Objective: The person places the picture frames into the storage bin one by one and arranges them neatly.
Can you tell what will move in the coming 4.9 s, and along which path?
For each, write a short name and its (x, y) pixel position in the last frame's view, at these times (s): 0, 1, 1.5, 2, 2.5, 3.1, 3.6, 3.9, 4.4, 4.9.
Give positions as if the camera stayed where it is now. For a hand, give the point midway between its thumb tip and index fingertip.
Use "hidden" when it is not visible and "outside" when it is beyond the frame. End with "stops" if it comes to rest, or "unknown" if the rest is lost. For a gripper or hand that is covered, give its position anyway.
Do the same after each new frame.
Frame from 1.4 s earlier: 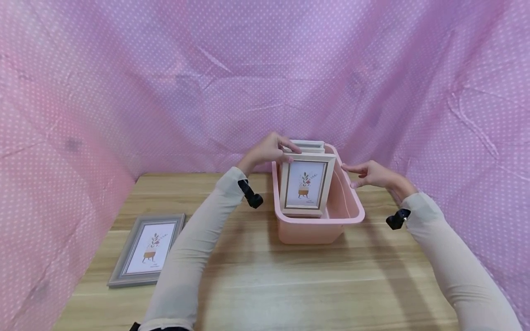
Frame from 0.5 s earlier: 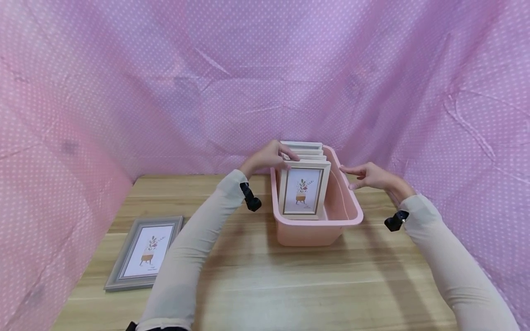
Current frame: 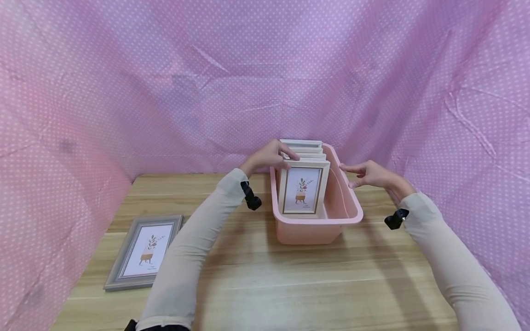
left hand: (293, 164) (293, 167) (292, 169) (292, 169) (292, 168) (291, 167) (289, 165) (287, 158) (282, 157) (271, 161)

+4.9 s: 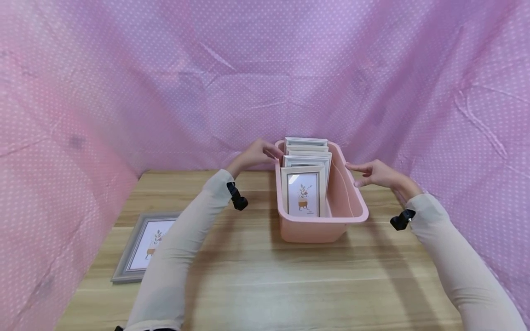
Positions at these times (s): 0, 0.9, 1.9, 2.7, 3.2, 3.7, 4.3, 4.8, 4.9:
left hand: (276, 159) (229, 170) (162, 203) (143, 220) stops

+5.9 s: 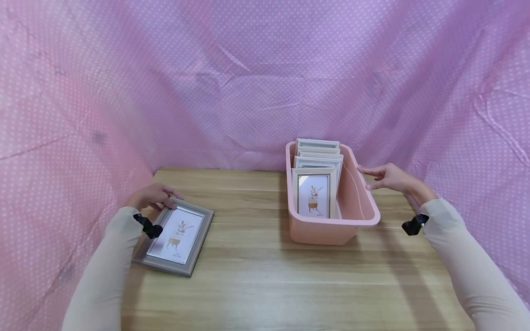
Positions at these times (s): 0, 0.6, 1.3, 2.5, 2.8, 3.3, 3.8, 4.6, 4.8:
silver-gray picture frame: (176, 236) (189, 230) (202, 219) (221, 204) (224, 202) (230, 197) (233, 192) (237, 180) (240, 179)
left hand: (175, 205) (193, 195) (208, 185) (216, 172) (216, 170) (219, 167) (219, 162) (223, 148) (225, 146)

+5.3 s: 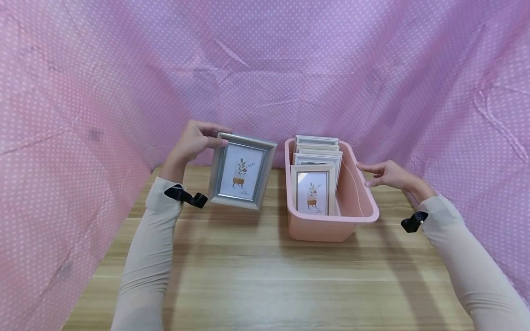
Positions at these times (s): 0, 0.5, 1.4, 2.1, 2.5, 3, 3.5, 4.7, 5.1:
silver-gray picture frame: (242, 171) (254, 158) (277, 138) (306, 139) (321, 148) (330, 157) (330, 166) (323, 173) (324, 182)
left hand: (226, 137) (235, 123) (255, 100) (285, 103) (302, 111) (313, 121) (314, 131) (306, 142) (310, 152)

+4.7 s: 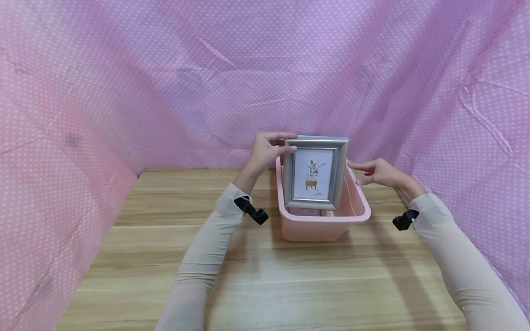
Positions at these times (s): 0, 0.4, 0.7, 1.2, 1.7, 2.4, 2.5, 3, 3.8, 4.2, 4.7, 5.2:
silver-gray picture frame: (314, 174) (315, 182) (313, 186) (313, 193) (313, 194) (312, 197) stops
left hand: (295, 142) (299, 153) (297, 158) (297, 167) (299, 169) (299, 173) stops

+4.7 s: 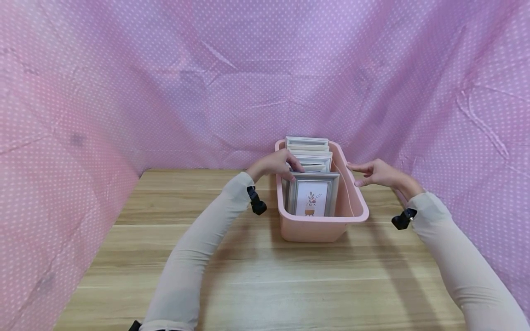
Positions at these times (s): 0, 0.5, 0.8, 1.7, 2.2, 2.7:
left hand: (298, 177) (297, 177) (297, 175) (290, 166) (289, 167) unknown

